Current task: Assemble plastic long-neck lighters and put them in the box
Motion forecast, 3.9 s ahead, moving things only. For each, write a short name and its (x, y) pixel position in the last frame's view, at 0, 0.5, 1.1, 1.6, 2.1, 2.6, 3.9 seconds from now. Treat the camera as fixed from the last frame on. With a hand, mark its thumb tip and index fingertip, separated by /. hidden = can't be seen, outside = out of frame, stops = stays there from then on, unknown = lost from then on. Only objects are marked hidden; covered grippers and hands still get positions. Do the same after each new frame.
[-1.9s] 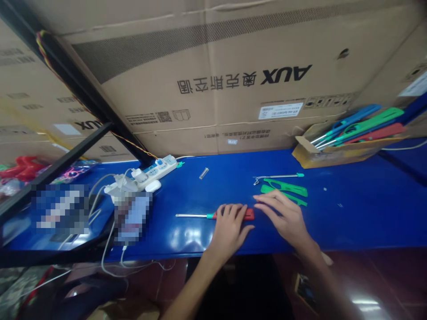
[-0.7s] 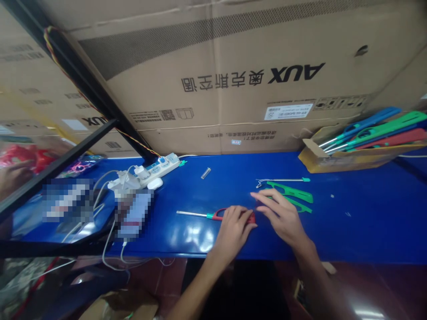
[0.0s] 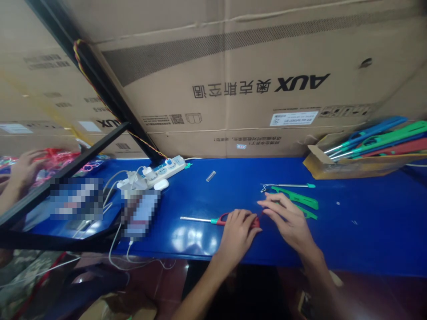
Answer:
thin dark-handled screwdriver: (260, 212) (260, 211) (262, 212) (263, 213) hidden hidden (269, 211)
left hand: (262, 229)/(258, 217) (261, 229)/(258, 216) (261, 229)/(258, 217) (261, 229)/(258, 216) (261, 229)/(259, 218) (262, 229)/(258, 218) (199, 217)/(206, 210)
right hand: (266, 211)/(258, 204) (264, 206)/(252, 197) (267, 212)/(257, 203) (270, 211)/(256, 203) (264, 213)/(255, 206) (263, 212)/(257, 208) (235, 231)/(230, 214)

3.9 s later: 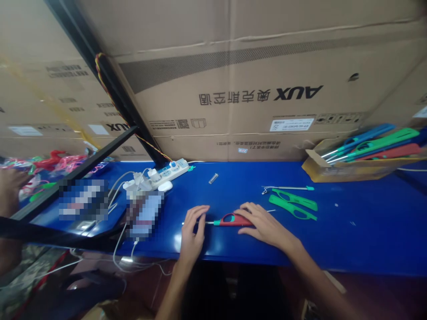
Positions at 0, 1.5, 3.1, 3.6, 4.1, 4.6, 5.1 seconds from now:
red long-neck lighter: (227, 221) (239, 208) hidden hidden hidden (372, 159) (372, 159)
left hand: (203, 216)/(209, 210) (233, 221)/(238, 218) (240, 217)/(245, 216) (241, 218)/(245, 215) (206, 171)/(206, 167) (213, 178)/(214, 174) (214, 181)/(216, 176)
right hand: (238, 230)/(232, 214) (242, 217)/(241, 215) unknown

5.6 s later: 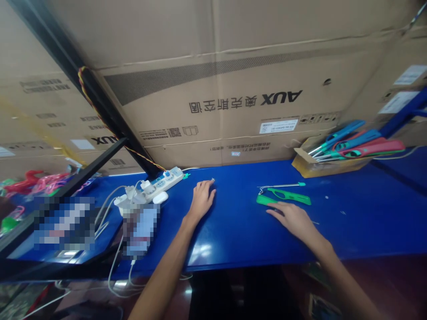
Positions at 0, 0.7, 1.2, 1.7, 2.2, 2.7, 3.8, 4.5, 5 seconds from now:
green lighter shell half: (274, 203) (252, 207) (233, 193) stops
green lighter shell half: (291, 196) (291, 196) (288, 199) (246, 198) (239, 204) stops
metal lighter neck tube with wires: (283, 185) (283, 185) (283, 185) (283, 185) (283, 185) (299, 185) (258, 177) (233, 187) (223, 187)
small clear gas cylinder: (211, 181) (211, 183) (211, 183) (213, 182) (239, 189) (250, 181) stops
left hand: (214, 190)/(215, 182) (212, 190)/(211, 183) (211, 189)/(211, 184) (210, 185)/(211, 184) (237, 195)/(237, 193) (200, 180)/(194, 175) (241, 201)/(236, 180) (228, 194)/(231, 191) (217, 194)/(220, 190)
right hand: (270, 208)/(267, 206) (257, 207)/(255, 202) (270, 196)/(273, 193) (243, 199)/(243, 199) (241, 191)/(237, 187) (259, 180)/(256, 174) (255, 184)/(253, 182) (252, 191)/(248, 185) (248, 203)/(246, 195)

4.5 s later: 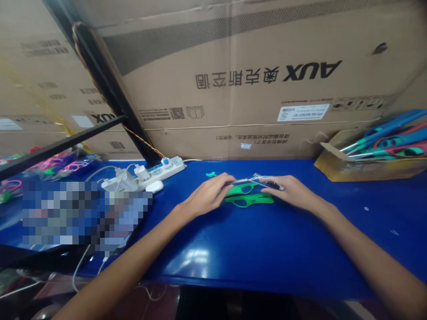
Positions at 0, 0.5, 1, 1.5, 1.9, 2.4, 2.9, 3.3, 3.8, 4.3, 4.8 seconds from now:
green lighter shell half: (250, 200) (250, 200) (250, 200) (250, 200) (250, 200) (250, 200) (240, 199) (240, 200) (240, 199) (241, 199) (244, 201)
metal lighter neck tube with wires: (239, 181) (221, 173) (220, 172) (223, 183) (225, 189) (223, 193) (227, 192) (226, 193) (228, 191) (227, 191) (236, 193)
thin dark-handled screwdriver: (274, 186) (268, 194) (270, 189) (271, 192) (269, 193) (267, 199) stops
left hand: (232, 189)/(236, 185) (218, 187)/(223, 183) (222, 191)/(225, 187) (227, 197)/(229, 192) (229, 201)/(228, 200) (229, 203)/(227, 202) (228, 203)/(229, 203) (229, 205)/(227, 204) (228, 199)/(228, 201) (229, 201)/(230, 200) (229, 202)/(231, 201)
right hand: (263, 190)/(258, 183) (257, 204)/(255, 194) (255, 195)/(255, 186) (257, 196)/(255, 191) (257, 195)/(257, 192) (256, 203)/(255, 202) (255, 202)/(255, 202) stops

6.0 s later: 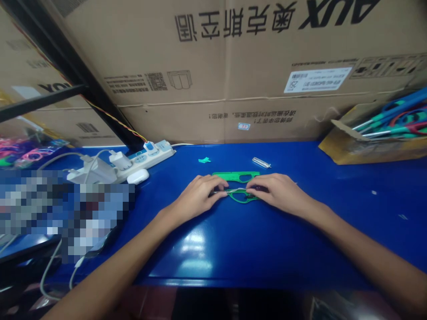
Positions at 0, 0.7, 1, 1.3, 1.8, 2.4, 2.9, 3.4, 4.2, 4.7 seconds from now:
metal lighter neck tube with wires: (225, 191) (230, 192) (231, 193) (230, 193) (231, 194) (232, 193) (235, 194) (235, 195) (230, 191) (227, 192)
thin dark-handled screwdriver: (262, 188) (260, 185) (259, 188) (258, 188) (259, 190) (260, 189) (263, 190) (270, 192) stops
left hand: (227, 194)/(228, 189) (229, 196)/(239, 191) (230, 196)/(239, 192) (230, 197)/(240, 192) (230, 197)/(239, 192) (229, 197)/(242, 191) (228, 197)/(242, 193) (227, 196)/(242, 193) (228, 196)/(237, 189) (226, 197)/(227, 193)
right hand: (249, 190)/(245, 191) (247, 188)/(246, 188) (245, 191)/(243, 192) (246, 190)/(246, 192) (248, 191)/(246, 194) (247, 192)/(243, 192) (249, 194)/(244, 194) (257, 197)/(248, 195) (257, 195)/(252, 188) (256, 203)/(252, 193)

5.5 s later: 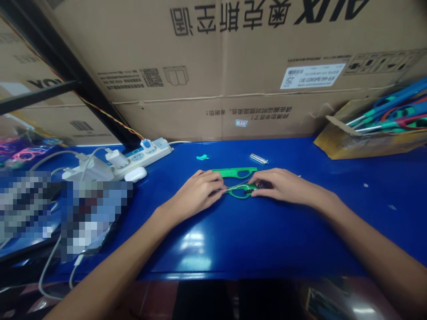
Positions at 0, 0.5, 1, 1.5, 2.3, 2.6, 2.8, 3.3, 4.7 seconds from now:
metal lighter neck tube with wires: (227, 188) (227, 187) (227, 188) (227, 188) (226, 189) (226, 189) (227, 189) (227, 189) (205, 189)
thin dark-handled screwdriver: (265, 184) (264, 184) (264, 187) (263, 189) (262, 190) (262, 191) (262, 189) (255, 191) (296, 169)
left hand: (226, 192)/(227, 193) (225, 191)/(225, 192) (223, 191)/(226, 192) (225, 191)/(227, 191) (225, 191)/(227, 191) (224, 190)/(227, 191) (224, 190)/(227, 190) (226, 190)/(227, 191) (199, 162)/(206, 162)
right hand: (251, 195)/(249, 187) (250, 196)/(249, 188) (250, 195)/(239, 186) (249, 197)/(237, 188) (249, 198)/(237, 189) (249, 198)/(236, 189) (248, 198)/(237, 188) (240, 203)/(238, 189) (253, 204)/(245, 192)

